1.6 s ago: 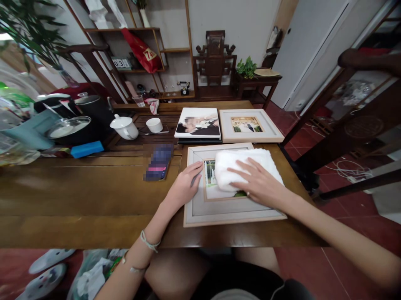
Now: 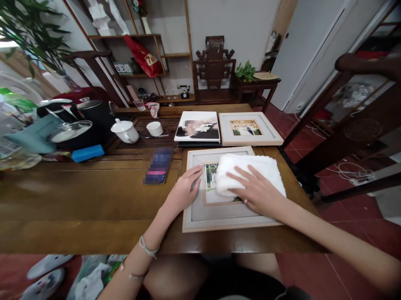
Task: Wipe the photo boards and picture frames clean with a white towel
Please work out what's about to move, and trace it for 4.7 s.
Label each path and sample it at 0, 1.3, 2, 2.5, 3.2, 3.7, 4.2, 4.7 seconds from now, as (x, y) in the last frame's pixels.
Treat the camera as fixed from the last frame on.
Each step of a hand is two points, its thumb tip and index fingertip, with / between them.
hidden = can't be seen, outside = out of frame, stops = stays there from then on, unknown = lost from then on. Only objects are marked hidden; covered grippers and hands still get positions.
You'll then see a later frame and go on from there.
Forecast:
white towel: (249, 176) (247, 173) (242, 218) (242, 154) (246, 167) (229, 214) (243, 145) (219, 151)
right hand: (244, 195)/(228, 191) (238, 190)/(229, 191) (229, 252)/(223, 251) (235, 168)/(221, 166) (240, 182)/(223, 175) (206, 246)/(205, 236) (251, 158)/(233, 152) (212, 165)/(205, 165)

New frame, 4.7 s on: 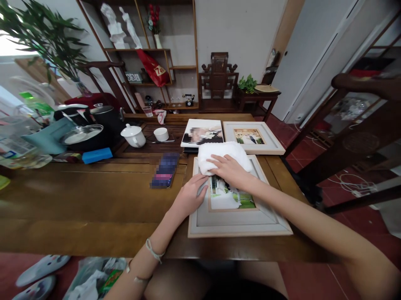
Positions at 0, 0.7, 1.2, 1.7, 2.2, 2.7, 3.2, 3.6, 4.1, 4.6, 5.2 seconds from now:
white towel: (224, 158) (220, 158) (235, 171) (242, 183) (241, 192) (245, 188) (241, 168) (249, 194) (250, 208) (251, 161) (256, 163)
right hand: (217, 171)/(210, 171) (208, 170)/(206, 171) (227, 187)/(219, 185) (238, 202)/(220, 193) (237, 218)/(219, 212) (235, 205)/(226, 204) (233, 185)/(223, 184) (250, 212)/(235, 218) (253, 234)/(233, 233) (255, 174)/(236, 172) (272, 177)/(247, 172)

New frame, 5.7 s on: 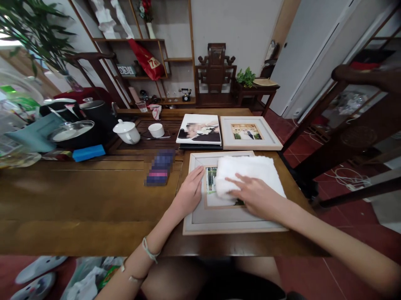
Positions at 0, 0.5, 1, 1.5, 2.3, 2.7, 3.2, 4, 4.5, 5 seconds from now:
white towel: (248, 177) (247, 169) (251, 212) (247, 166) (235, 205) (228, 215) (295, 206) (237, 189) (239, 200) (227, 135)
right hand: (250, 198)/(227, 194) (248, 186)/(227, 182) (257, 239)/(226, 236) (247, 184)/(226, 178) (212, 230)/(207, 225) (200, 240)/(200, 232) (282, 225)/(266, 230) (236, 208)/(220, 211) (223, 228)/(222, 225) (218, 153)/(215, 155)

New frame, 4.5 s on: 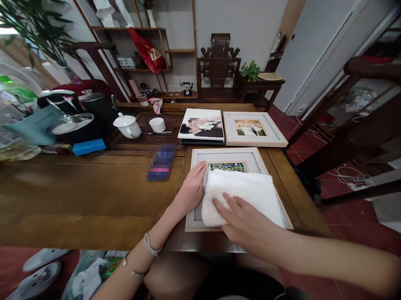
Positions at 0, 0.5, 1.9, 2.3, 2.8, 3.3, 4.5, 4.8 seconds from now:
white towel: (241, 197) (231, 131) (260, 166) (255, 159) (257, 152) (249, 183) (252, 150) (250, 183)
right hand: (225, 225)/(224, 222) (221, 149)/(218, 151) (256, 183)/(259, 191) (251, 175)/(244, 176) (258, 169)/(245, 168) (250, 205)/(234, 206) (254, 164)/(234, 157) (252, 208)/(230, 205)

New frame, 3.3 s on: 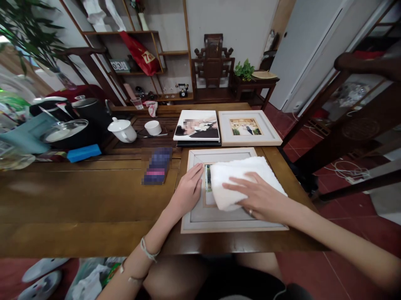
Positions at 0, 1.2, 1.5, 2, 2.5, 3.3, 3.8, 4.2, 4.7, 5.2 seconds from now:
white towel: (245, 182) (247, 150) (246, 182) (245, 165) (251, 220) (236, 182) (246, 157) (238, 171) (248, 163) (235, 183)
right hand: (246, 205)/(231, 206) (250, 163)/(230, 157) (248, 208)/(227, 205) (238, 181)/(226, 178) (240, 255)/(233, 255) (230, 201)/(217, 202) (251, 174)/(233, 171) (239, 190)/(221, 191) (250, 180)/(229, 174) (230, 204)/(217, 204)

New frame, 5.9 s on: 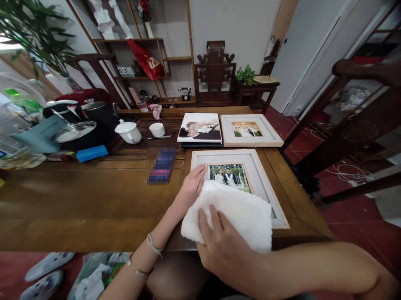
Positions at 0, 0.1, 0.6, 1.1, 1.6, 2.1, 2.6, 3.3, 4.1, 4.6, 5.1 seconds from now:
white towel: (229, 217) (232, 214) (269, 183) (267, 201) (218, 145) (235, 151) (240, 152) (231, 161) (254, 172) (256, 173) (238, 203)
right hand: (199, 239)/(200, 232) (203, 237)/(203, 230) (261, 200)/(244, 195) (274, 220)/(254, 228) (213, 157)/(208, 158) (224, 166)/(221, 167) (230, 165)/(228, 167) (223, 178)/(219, 178) (247, 193)/(235, 191) (260, 191)/(242, 187) (247, 224)/(223, 225)

